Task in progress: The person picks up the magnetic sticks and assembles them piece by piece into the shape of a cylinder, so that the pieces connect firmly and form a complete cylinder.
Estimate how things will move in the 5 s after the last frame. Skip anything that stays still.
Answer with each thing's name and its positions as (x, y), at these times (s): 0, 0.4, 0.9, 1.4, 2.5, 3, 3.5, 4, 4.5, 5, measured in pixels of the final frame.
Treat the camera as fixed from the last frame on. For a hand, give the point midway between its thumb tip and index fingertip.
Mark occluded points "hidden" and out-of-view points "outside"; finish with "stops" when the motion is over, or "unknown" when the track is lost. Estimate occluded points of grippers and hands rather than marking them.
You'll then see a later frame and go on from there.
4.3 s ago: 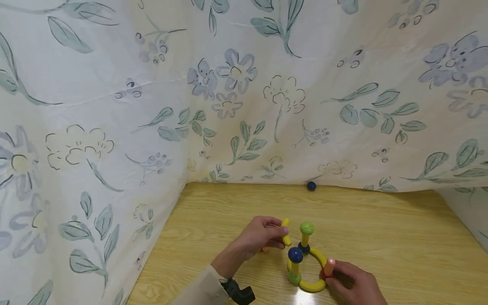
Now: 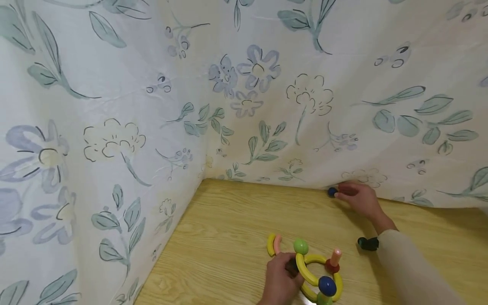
blue magnetic ball: (327, 286) (330, 283) (329, 283) (327, 284) (326, 281) (334, 282) (344, 286) (355, 278) (358, 277) (357, 273)
green magnetic ball: (301, 247) (303, 244) (302, 245) (301, 247) (300, 244) (302, 248) (305, 256) (311, 263) (314, 270) (314, 269)
blue magnetic ball: (332, 192) (332, 190) (340, 198) (350, 228) (338, 245) (336, 241) (334, 242) (331, 236) (327, 240) (326, 238)
yellow curved magnetic stick: (304, 271) (306, 268) (305, 268) (305, 270) (304, 267) (310, 271) (318, 280) (332, 283) (336, 285) (337, 284)
left hand: (306, 266) (308, 262) (307, 263) (305, 266) (304, 264) (306, 268) (310, 279) (315, 284) stops
right hand: (339, 191) (334, 188) (344, 197) (354, 228) (345, 245) (358, 279) (342, 299) (349, 293) (347, 292) (348, 288)

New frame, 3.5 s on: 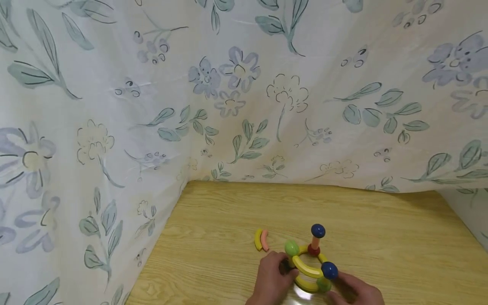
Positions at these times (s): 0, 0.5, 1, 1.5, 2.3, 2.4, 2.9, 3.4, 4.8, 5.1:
blue magnetic ball: (329, 270) (339, 261) (341, 260) (340, 257) (342, 253) stops
green magnetic ball: (292, 247) (298, 253) (301, 259) (301, 258) stops
yellow curved magnetic stick: (306, 269) (318, 269) (322, 271) (323, 269) (326, 265) stops
yellow curved magnetic stick: (258, 239) (258, 239) (258, 239) (258, 239) (258, 239) (258, 239) (258, 239) (260, 239) (292, 233) (296, 237)
left hand: (298, 269) (303, 272) (306, 277) (304, 275) (236, 239) (234, 236) (251, 232) (260, 238) (295, 231) (301, 235)
right hand: (328, 283) (334, 277) (332, 276) (333, 273) stops

